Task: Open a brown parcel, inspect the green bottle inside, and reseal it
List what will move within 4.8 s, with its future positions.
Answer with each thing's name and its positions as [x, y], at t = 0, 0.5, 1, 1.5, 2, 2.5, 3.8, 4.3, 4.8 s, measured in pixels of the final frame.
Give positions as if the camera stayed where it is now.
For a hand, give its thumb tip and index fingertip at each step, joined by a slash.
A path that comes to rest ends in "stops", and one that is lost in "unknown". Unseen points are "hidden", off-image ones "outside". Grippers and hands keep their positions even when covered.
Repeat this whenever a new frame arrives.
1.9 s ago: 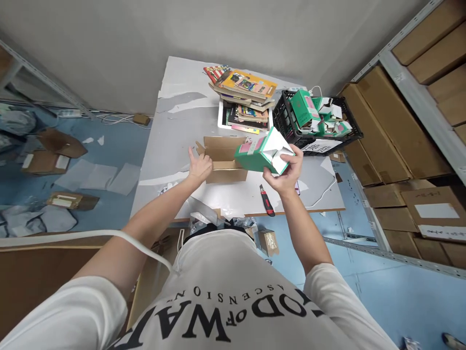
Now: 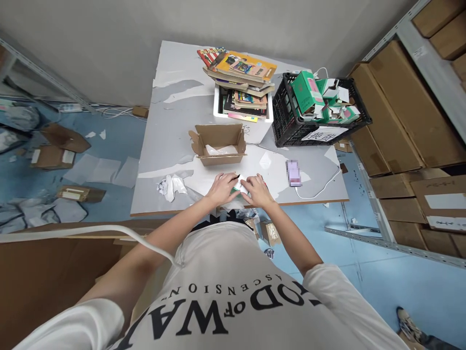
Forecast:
green and white product box: [239, 187] [239, 186] [231, 185] [234, 187] [235, 187] [234, 185] [228, 187] stops
light green bottle: hidden [239, 186] [239, 186] [239, 186] [241, 185] [254, 170] [217, 146] [223, 169] [227, 159]
left hand: [238, 191]/[240, 183] [232, 190]/[234, 194] [233, 193]/[234, 192] [239, 194]/[241, 174] [238, 194]/[240, 177] [236, 194]/[237, 171] [225, 173]/[212, 153] [210, 188]/[231, 178] [225, 189]/[215, 178]
right hand: [241, 194]/[241, 182] [245, 194]/[245, 192] [242, 186]/[236, 178] [245, 188]/[238, 179] [248, 193]/[239, 180] [268, 173]/[259, 150] [225, 170]/[222, 163] [240, 144]/[241, 134] [241, 139]/[248, 129]

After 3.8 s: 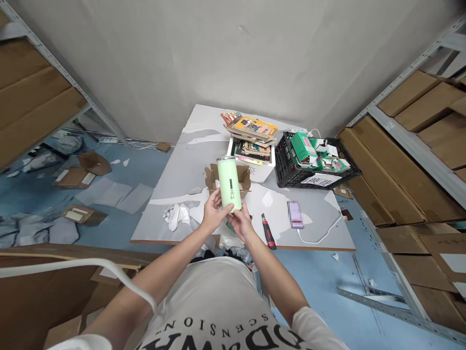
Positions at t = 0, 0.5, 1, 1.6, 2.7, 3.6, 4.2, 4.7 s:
green and white product box: [232, 225] [232, 225] [232, 225] [232, 225] [232, 225] [232, 225] [234, 215] [230, 215]
light green bottle: [229, 184] [232, 203] [236, 195] [240, 196] [239, 195] [237, 194] [263, 205] [249, 218]
left hand: [233, 207]/[224, 188] [219, 219]/[237, 212] [231, 221]/[223, 211] [224, 214]/[230, 211] [231, 222]/[228, 210] [226, 217]/[231, 211] [241, 239]/[236, 204] [241, 236]/[243, 210]
right hand: [233, 204]/[231, 198] [248, 184]/[249, 176] [249, 180]/[255, 173] [251, 180]/[253, 172] [248, 177]/[249, 169] [247, 183]/[249, 170] [279, 201]/[287, 183] [257, 226]/[254, 205]

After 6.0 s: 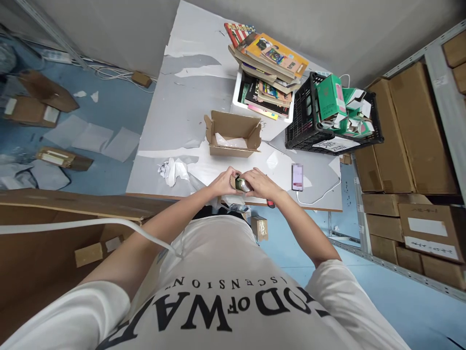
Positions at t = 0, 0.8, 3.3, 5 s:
brown cardboard box: [233, 134] [233, 134] [237, 133] [242, 171]
green and white product box: [240, 184] [243, 183] [372, 118] [372, 118]
left hand: [242, 196]/[236, 178] [243, 191]/[244, 176] [214, 160]/[211, 148] unknown
right hand: [244, 197]/[238, 181] [245, 188]/[243, 174] [248, 155]/[251, 144] [258, 187]/[258, 186]

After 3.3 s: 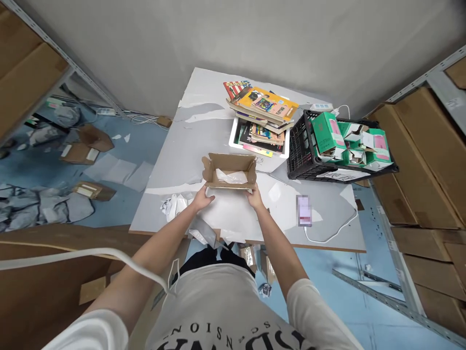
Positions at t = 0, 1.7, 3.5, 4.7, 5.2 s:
brown cardboard box: [231, 173] [231, 213] [230, 207] stops
red and black utility knife: [264, 247] [264, 247] [270, 233] [222, 202] [251, 208]
right hand: [246, 191]/[248, 179] [255, 227]/[256, 225] [252, 204]/[255, 207] [240, 208]/[225, 200] [266, 213]/[252, 206]

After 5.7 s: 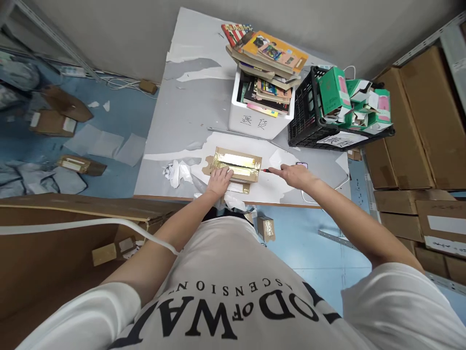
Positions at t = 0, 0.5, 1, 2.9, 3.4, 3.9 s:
brown cardboard box: [236, 166] [235, 167] [235, 167] [305, 210] [282, 242] [269, 215]
red and black utility knife: [271, 171] [272, 179] [271, 187] stops
crumpled white paper: [177, 173] [177, 173] [177, 173] [253, 178] hidden hidden
left hand: [228, 181]/[232, 172] [229, 189]/[232, 173] [226, 187]/[229, 175] [272, 196]/[268, 181] unknown
right hand: [285, 176]/[270, 169] [272, 189]/[276, 180] [255, 174]/[265, 167] [355, 248]/[326, 222] [293, 255]/[293, 252] [267, 219]/[267, 213]

